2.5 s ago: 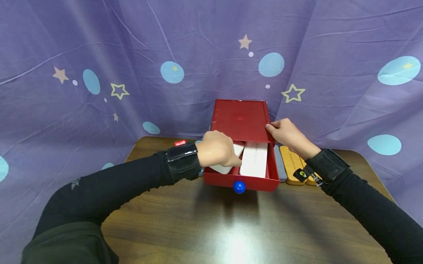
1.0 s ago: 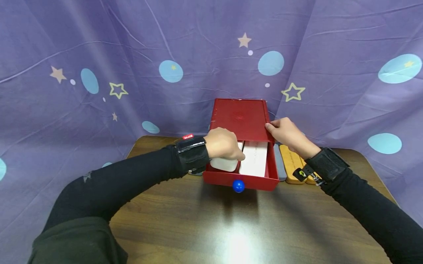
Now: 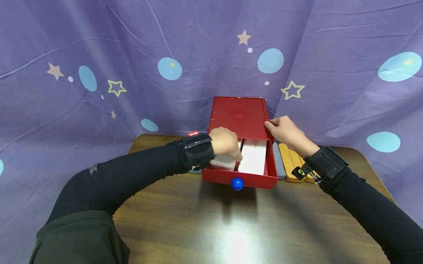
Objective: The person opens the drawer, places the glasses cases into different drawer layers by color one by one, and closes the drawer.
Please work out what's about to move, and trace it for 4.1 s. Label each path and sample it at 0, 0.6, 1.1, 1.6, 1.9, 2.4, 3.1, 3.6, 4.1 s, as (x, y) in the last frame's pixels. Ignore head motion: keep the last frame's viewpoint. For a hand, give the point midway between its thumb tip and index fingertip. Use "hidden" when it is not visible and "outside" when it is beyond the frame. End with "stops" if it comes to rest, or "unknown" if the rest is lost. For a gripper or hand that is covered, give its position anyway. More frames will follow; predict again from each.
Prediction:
left hand: (237, 156) (236, 157) (236, 156) (237, 155) (237, 156) (237, 157) (240, 156) (252, 148) (258, 161)

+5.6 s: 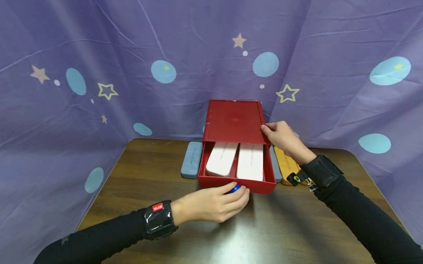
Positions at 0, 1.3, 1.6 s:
left hand: (246, 201) (246, 190) (246, 188)

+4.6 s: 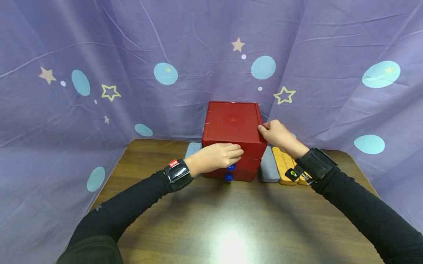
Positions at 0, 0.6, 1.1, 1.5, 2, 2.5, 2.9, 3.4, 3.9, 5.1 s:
red drawer with blue knob: (235, 166) (235, 166) (235, 166) (235, 166) (235, 166) (235, 166) (235, 166) (235, 166) (222, 159) (226, 160)
left hand: (241, 157) (247, 154) (228, 121) (212, 116) stops
right hand: (262, 132) (262, 132) (262, 131) (267, 125) (272, 127) (267, 130) (242, 154) (233, 172) stops

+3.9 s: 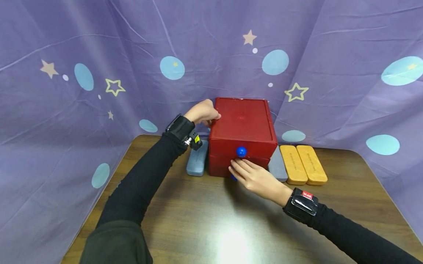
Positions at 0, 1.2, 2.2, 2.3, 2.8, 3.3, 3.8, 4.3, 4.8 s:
red drawer with blue knob: (237, 163) (238, 163) (240, 174) (240, 175) (240, 179) (240, 182) stops
right hand: (239, 172) (239, 174) (240, 199) (239, 201) (241, 211) (240, 219) (239, 223) (233, 225) (245, 209)

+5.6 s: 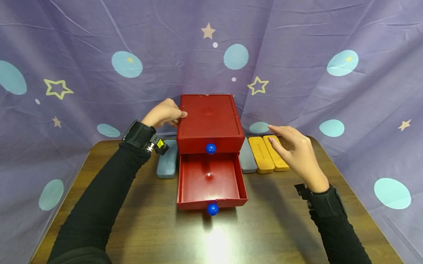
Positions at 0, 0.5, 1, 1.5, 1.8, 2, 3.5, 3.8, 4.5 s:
right hand: (275, 134) (281, 137) (281, 145) (281, 148) (280, 151) (280, 151) (283, 159) (283, 159) (286, 156)

